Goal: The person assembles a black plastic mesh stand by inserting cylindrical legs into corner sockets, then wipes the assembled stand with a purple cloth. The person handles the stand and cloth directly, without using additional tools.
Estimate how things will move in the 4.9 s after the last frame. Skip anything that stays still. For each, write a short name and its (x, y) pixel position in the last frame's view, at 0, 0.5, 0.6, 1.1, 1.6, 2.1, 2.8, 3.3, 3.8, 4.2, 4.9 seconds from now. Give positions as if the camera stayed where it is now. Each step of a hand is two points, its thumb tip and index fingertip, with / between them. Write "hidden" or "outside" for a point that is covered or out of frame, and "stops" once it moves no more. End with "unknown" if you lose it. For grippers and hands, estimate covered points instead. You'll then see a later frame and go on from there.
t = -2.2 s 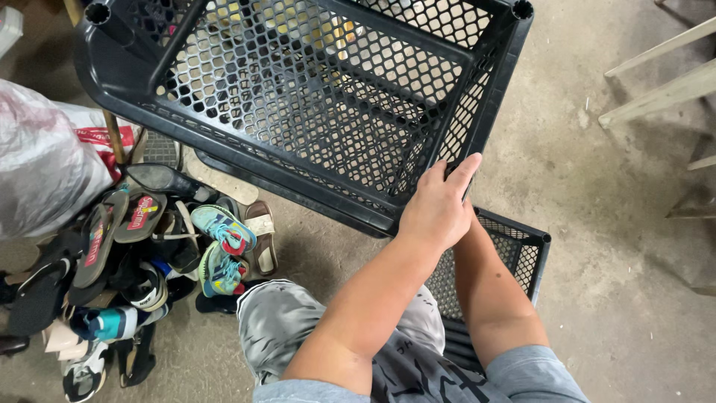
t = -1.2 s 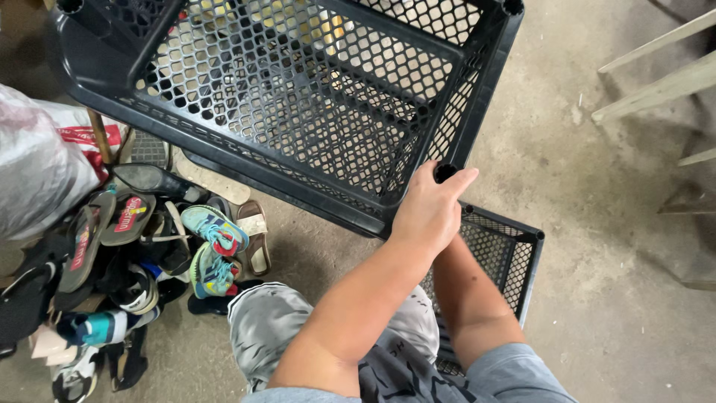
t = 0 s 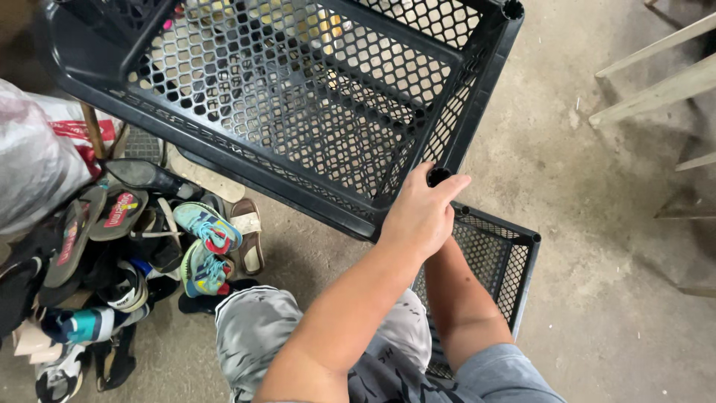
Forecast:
black mesh basket tray: (285, 90) (289, 89) (290, 88) (295, 86) (300, 87) (305, 91) (321, 95) (333, 96) (364, 89) stops
left hand: (446, 206)/(467, 176) (455, 202)/(473, 172) (455, 201)/(473, 170) (467, 190)/(485, 166) (480, 189)/(492, 161) (436, 180)/(430, 160) (330, 164)/(319, 147) (317, 164)/(305, 148) (309, 151)/(299, 132) (302, 144)/(294, 126) (297, 134)/(289, 119)
right hand: (451, 207)/(456, 180) (452, 188)/(469, 164) (451, 188)/(467, 163) (458, 190)/(451, 157) (483, 191)/(486, 165) (425, 194)/(425, 179) (348, 252)/(340, 252) (351, 195)/(345, 167) (343, 175)/(343, 142) (332, 179)/(330, 144) (345, 176)/(345, 143)

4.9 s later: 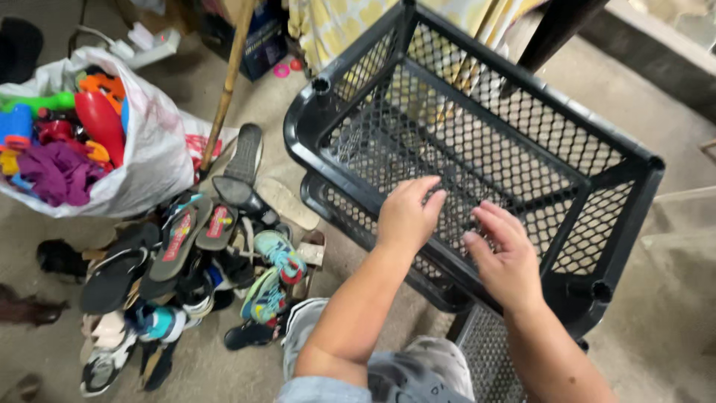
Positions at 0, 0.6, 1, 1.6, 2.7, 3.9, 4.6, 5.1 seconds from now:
black mesh basket tray: (470, 168) (470, 168) (470, 168) (470, 168) (470, 168) (461, 158) (449, 138) (450, 137)
left hand: (442, 193)/(436, 180) (440, 191)/(435, 178) (410, 176)/(406, 161) (390, 164)/(387, 150) (340, 106)/(338, 97) (310, 102)/(314, 87) (328, 120)/(331, 103) (325, 102)/(333, 107)
right hand: (470, 238)/(478, 212) (464, 231)/(470, 206) (432, 217)/(436, 192) (409, 205)/(414, 181) (361, 155)/(371, 131) (308, 146)/(312, 118) (302, 75)/(284, 57) (298, 77)/(291, 67)

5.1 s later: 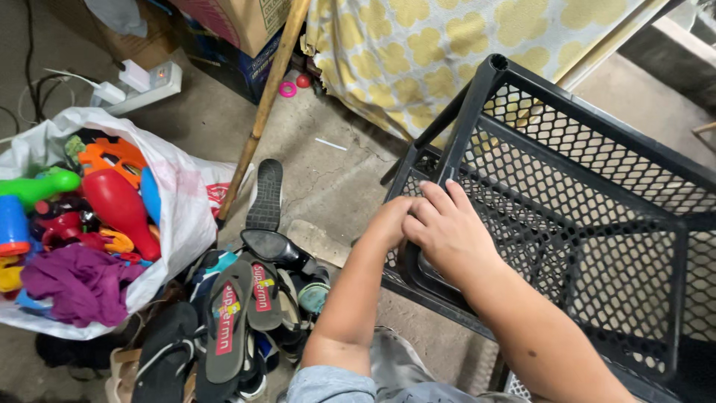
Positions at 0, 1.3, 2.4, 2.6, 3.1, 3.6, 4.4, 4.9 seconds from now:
left hand: (423, 218)/(431, 220) (431, 226)/(439, 218) (438, 234)/(429, 223) (433, 231)/(435, 220) (430, 241)/(430, 230) (435, 235)/(432, 224) (436, 230)/(428, 219) (431, 245)/(431, 226)
right hand: (424, 235)/(413, 224) (432, 241)/(426, 235) (434, 251)/(429, 242) (433, 241)/(422, 227) (432, 222)/(458, 176) (435, 203)/(444, 190) (450, 194)/(452, 194) (450, 190)/(452, 184)

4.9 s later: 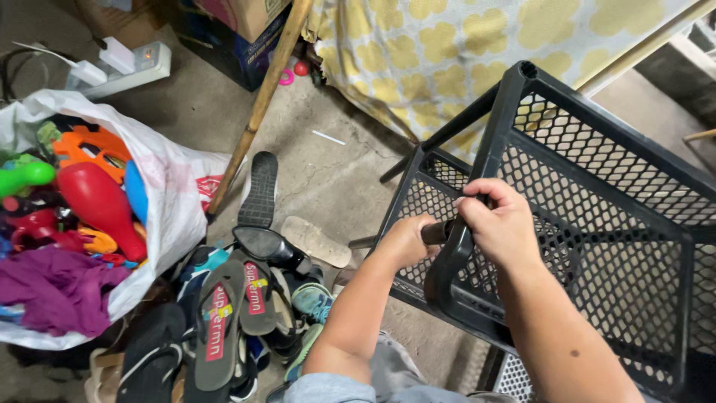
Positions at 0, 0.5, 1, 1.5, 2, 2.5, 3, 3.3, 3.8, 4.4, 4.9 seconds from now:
black mesh basket tray: (584, 241) (592, 237) (589, 240) (592, 243) (627, 228) (617, 261) (606, 272) (616, 285) (640, 321) (648, 331) (641, 327)
black cylindrical leg: (459, 123) (459, 123) (459, 123) (459, 123) (493, 83) (620, 351) stops
left hand: (436, 252)/(436, 232) (443, 249)/(445, 234) (448, 243)/(449, 226) (448, 238)/(444, 219) (433, 238)/(426, 219) (436, 249)/(434, 219) (403, 247)/(405, 234) (365, 296)/(389, 280) (435, 400)/(407, 344) outside outside
right hand: (461, 201)/(463, 194) (465, 199)/(475, 167) (465, 195)/(471, 167) (461, 188)/(467, 168) (516, 184)/(523, 161) (472, 205)/(480, 179) (540, 312)/(548, 280) (633, 368)/(641, 357) outside outside outside

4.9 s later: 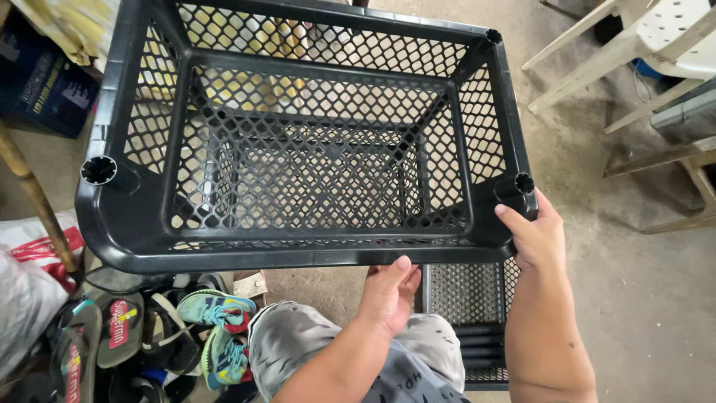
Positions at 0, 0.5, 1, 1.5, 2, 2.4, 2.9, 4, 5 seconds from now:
black mesh basket tray: (313, 137) (304, 135) (300, 136) (326, 130) (393, 122) (441, 107) (502, 120) (517, 221) (487, 280)
left hand: (407, 262)/(395, 249) (403, 250)/(401, 239) (406, 259)/(405, 246) (422, 262)/(417, 245) (474, 257)/(471, 246) (502, 240)/(495, 233) (508, 227)/(501, 222) (472, 290)/(467, 280) (434, 296)/(422, 285)
right hand: (499, 208)/(513, 180) (497, 201)/(507, 182) (502, 206)/(516, 181) (520, 222)/(535, 196) (570, 231)/(586, 209) (594, 237)/(610, 217) (591, 261)/(594, 251) (502, 347)/(513, 345) (470, 371)/(486, 377)

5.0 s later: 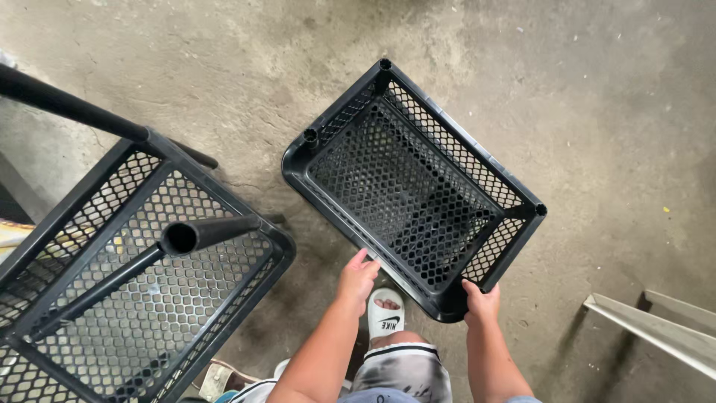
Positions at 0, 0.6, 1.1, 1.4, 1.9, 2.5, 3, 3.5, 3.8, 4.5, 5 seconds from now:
black mesh basket tray: (412, 190) (414, 189) (406, 186) (396, 184) stops
black cylindrical leg: (210, 232) (210, 232) (210, 232) (210, 232) (210, 232) (206, 227) (211, 227) (190, 244) (201, 237) (184, 244) (195, 238)
left hand: (379, 262)/(365, 250) (377, 262)/(364, 249) (370, 263)/(357, 251) (365, 259)/(353, 247) (315, 262)/(306, 247) (256, 291)/(239, 277) (247, 300)/(247, 279) stops
right hand: (462, 279)/(479, 267) (457, 274)/(476, 265) (446, 273)/(468, 266) (444, 259)/(460, 253) (332, 248)/(332, 233) (206, 224)/(215, 194) (202, 221)/(212, 210) (205, 253)/(196, 238) (194, 230)/(203, 219) (195, 246)/(191, 232) (197, 236)/(198, 221)

